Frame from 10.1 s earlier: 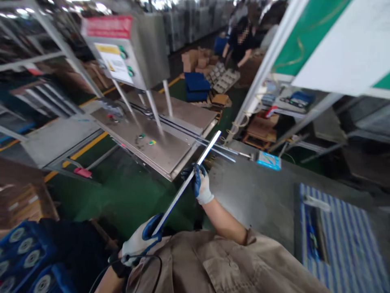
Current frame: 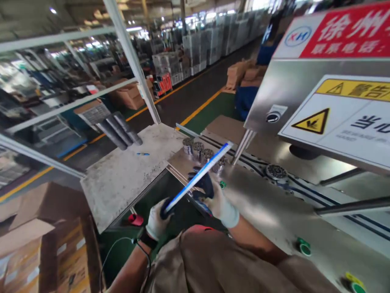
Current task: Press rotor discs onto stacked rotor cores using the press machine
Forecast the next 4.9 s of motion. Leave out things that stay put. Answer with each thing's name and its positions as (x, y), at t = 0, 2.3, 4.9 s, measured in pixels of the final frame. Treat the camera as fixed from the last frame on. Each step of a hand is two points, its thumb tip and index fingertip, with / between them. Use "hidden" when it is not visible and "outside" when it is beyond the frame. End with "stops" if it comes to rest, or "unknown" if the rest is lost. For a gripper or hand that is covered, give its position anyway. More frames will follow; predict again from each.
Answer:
long metal strip with blue film: (196, 178) (208, 143) hidden
left hand: (171, 211)/(172, 198) (186, 131)/(190, 130) outside
right hand: (194, 197)/(195, 176) (231, 181)/(241, 180) outside

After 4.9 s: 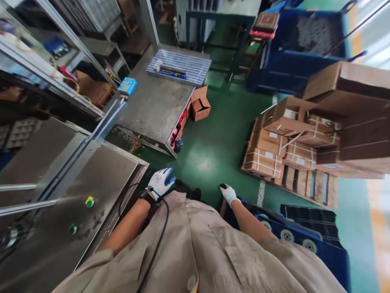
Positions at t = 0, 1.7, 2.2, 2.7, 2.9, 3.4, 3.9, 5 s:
clear plastic water bottle: (178, 146) hidden hidden (165, 169) (147, 188) outside outside outside
left hand: (174, 178)/(173, 169) (169, 132)/(164, 128) (178, 130)/(166, 124) (176, 170)/(154, 155) (157, 186)/(129, 185) (107, 278)/(123, 227) outside/(86, 275) outside/(87, 241)

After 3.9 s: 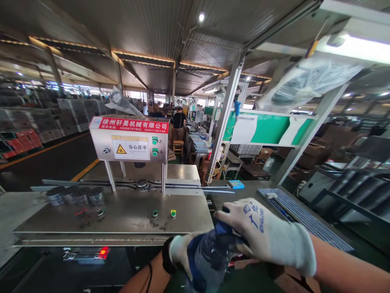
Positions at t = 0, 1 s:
clear plastic water bottle: (209, 259) (223, 250)
left hand: (213, 292)/(228, 248) outside/(232, 236)
right hand: (222, 243)/(217, 222) (246, 249)/(233, 244)

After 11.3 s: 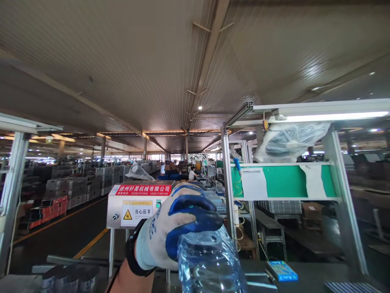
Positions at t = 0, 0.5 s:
clear plastic water bottle: (209, 262) outside
left hand: (203, 248)/(223, 235) (199, 281)/(209, 251)

